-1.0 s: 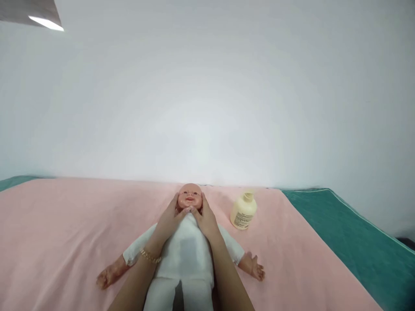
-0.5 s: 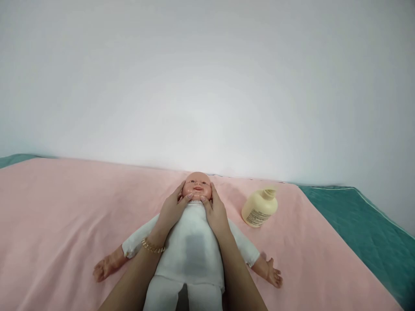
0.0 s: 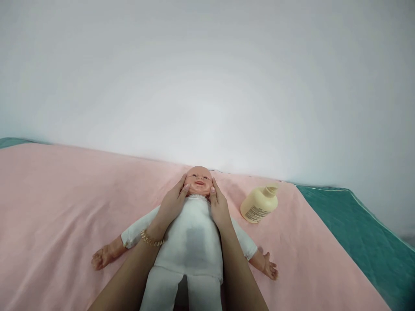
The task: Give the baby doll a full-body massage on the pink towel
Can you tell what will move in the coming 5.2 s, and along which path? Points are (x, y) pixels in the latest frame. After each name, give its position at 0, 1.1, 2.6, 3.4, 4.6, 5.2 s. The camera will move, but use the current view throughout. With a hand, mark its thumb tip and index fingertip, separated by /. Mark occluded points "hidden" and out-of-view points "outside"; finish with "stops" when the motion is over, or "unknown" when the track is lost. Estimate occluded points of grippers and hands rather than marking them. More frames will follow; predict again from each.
left hand: (188, 182)/(185, 173) (188, 182)/(186, 174) (188, 182)/(185, 174) (190, 184)/(185, 174) (189, 183)/(186, 174) (198, 190)/(187, 174)
right hand: (213, 184)/(214, 177) (211, 184)/(213, 177) (212, 184)/(212, 178) (208, 185)/(212, 177) (212, 185)/(212, 178) (200, 190)/(213, 178)

